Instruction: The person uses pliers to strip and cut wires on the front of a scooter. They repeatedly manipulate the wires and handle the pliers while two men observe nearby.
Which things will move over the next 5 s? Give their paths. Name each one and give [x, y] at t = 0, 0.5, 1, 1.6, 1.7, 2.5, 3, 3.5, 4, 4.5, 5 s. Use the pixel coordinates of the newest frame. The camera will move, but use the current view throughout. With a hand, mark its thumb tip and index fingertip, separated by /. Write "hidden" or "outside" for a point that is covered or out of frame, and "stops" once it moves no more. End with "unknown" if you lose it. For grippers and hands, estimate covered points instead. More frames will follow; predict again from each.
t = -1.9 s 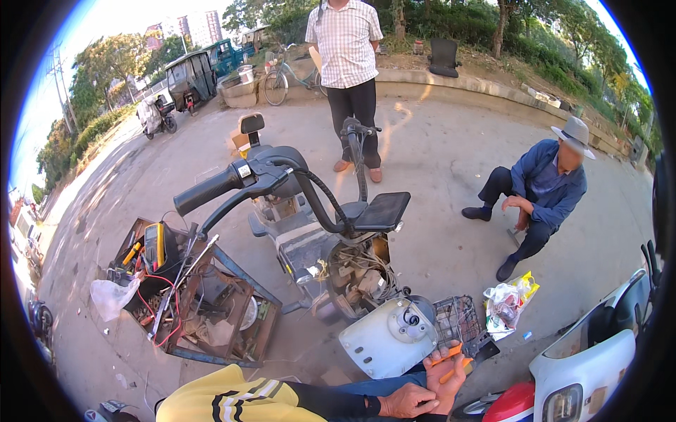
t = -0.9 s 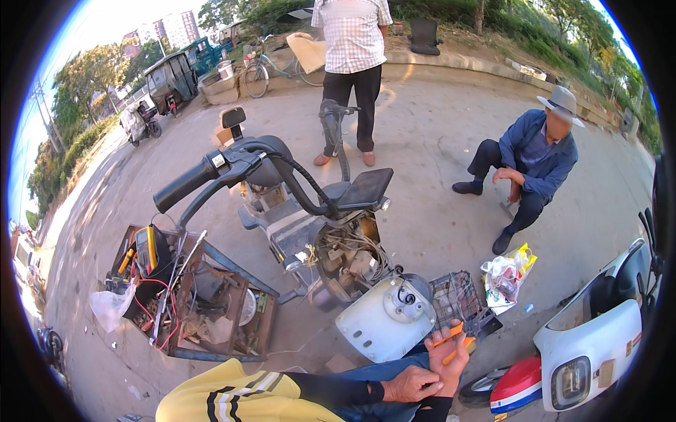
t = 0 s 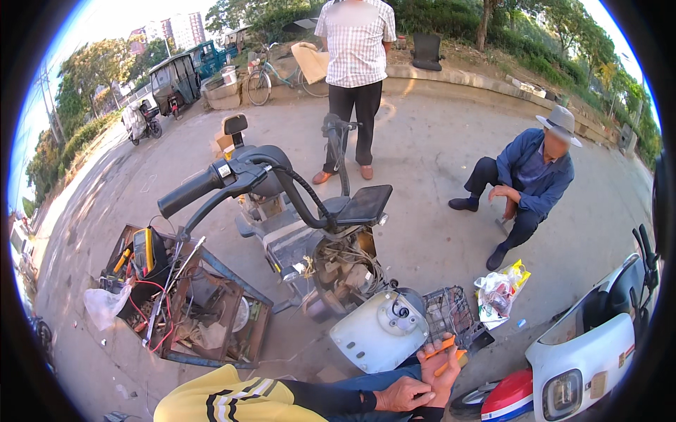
orange-handled wire stripping pliers: [451, 349] [451, 348] [451, 348] [450, 348] [450, 348] [459, 322] [407, 294] [407, 280] [411, 292] [429, 318] [424, 315]
left hand: [432, 395]/[422, 395] [432, 394]/[421, 395] [432, 395]/[421, 395] [432, 395]/[423, 395] [431, 395]/[422, 396] [396, 315]/[395, 310] [395, 303]/[400, 304] [395, 306]/[400, 306] [395, 305]/[399, 305] stops
right hand: [457, 348]/[448, 337] [456, 347]/[448, 336] [456, 347]/[448, 336] [456, 347]/[447, 336] [456, 348]/[447, 336] [437, 329]/[444, 321] [406, 301]/[410, 285] [404, 296]/[406, 286] [406, 303]/[411, 287] [437, 323]/[434, 303] [429, 319]/[428, 306]

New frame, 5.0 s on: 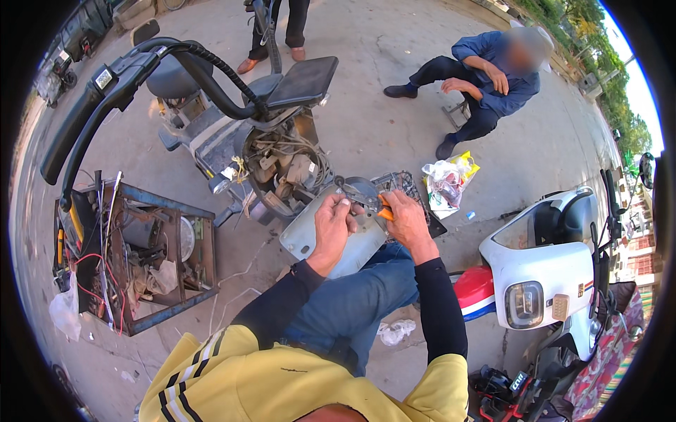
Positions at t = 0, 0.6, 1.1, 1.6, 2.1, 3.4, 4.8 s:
orange-handled wire stripping pliers: [381, 209] [380, 209] [380, 210] [378, 211] [378, 212] [351, 193] [376, 177]
left hand: [345, 199]/[348, 199] [361, 197]/[345, 214] [363, 194]/[342, 214] [362, 193]/[342, 213] [356, 197]/[350, 208] [347, 198]/[349, 203] [349, 207]/[356, 211]
right hand: [387, 213]/[385, 198] [388, 206]/[387, 197] [388, 207]/[390, 199] [386, 206]/[392, 207] [385, 207]/[392, 208] [356, 197]/[357, 181] [361, 190]/[367, 182]

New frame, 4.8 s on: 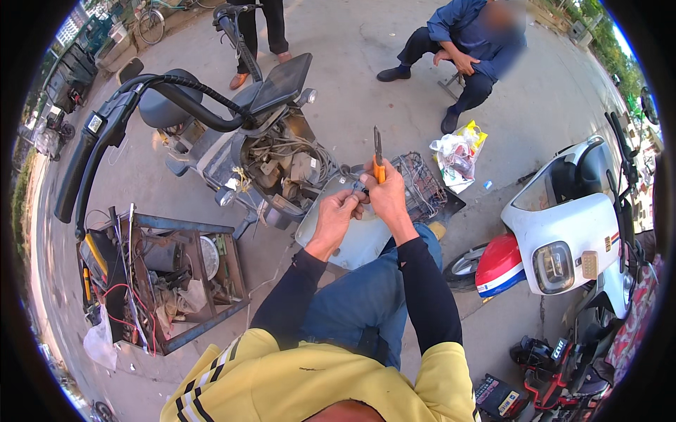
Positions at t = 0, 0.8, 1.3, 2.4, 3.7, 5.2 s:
orange-handled wire stripping pliers: [378, 161] [381, 162] [375, 173] [371, 170] [366, 173] [379, 169]
left hand: [356, 196]/[365, 199] [351, 190]/[354, 190] [351, 190]/[356, 192] [353, 191]/[357, 194] [362, 191]/[357, 184] [350, 186]/[354, 183]

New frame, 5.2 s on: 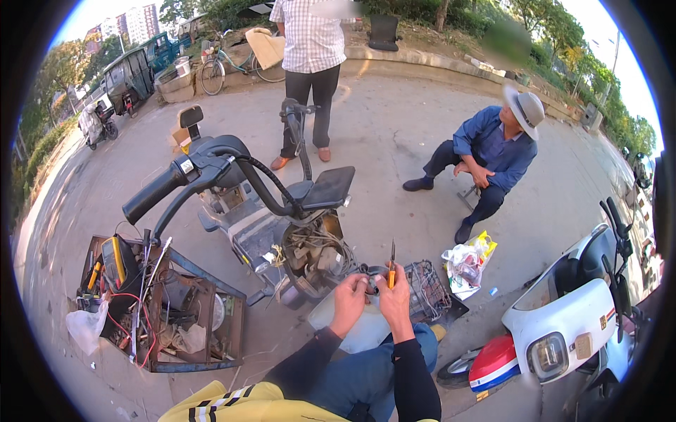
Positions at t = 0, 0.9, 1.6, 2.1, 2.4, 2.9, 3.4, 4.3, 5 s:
orange-handled wire stripping pliers: [392, 270] [368, 300] [367, 291] [372, 288] [376, 287] [375, 285] [377, 288] [433, 297] [434, 306]
right hand: [379, 279]/[387, 268] [371, 306]/[390, 289] [370, 298]/[386, 278] [377, 296]/[384, 281] [377, 297]/[381, 289] [371, 295]/[373, 297] [376, 294]/[387, 285] [426, 295]/[427, 286] [430, 306]/[426, 296]

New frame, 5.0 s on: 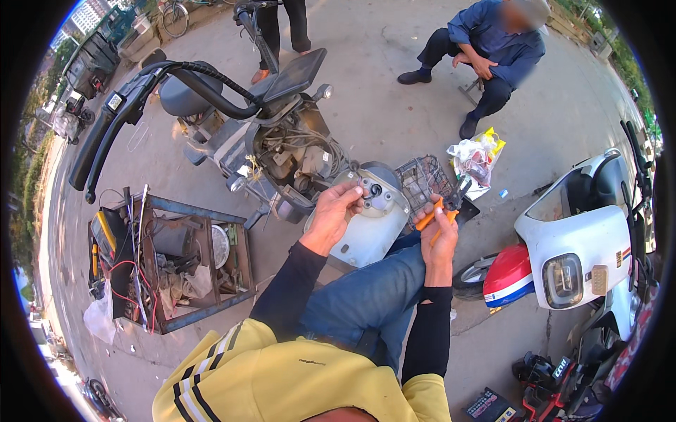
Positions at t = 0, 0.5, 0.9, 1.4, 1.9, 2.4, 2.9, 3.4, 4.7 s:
orange-handled wire stripping pliers: [444, 208] [436, 205] [439, 208] [389, 180] [379, 169] [378, 166] [381, 167] [380, 167] [390, 199]
right hand: [439, 208]/[433, 196] [428, 206]/[424, 196] [425, 207]/[425, 199] [378, 187]/[386, 173] [372, 184]/[376, 175] [367, 184]/[367, 175] [368, 185]/[367, 176] [367, 184]/[367, 176] [392, 214]/[399, 209]

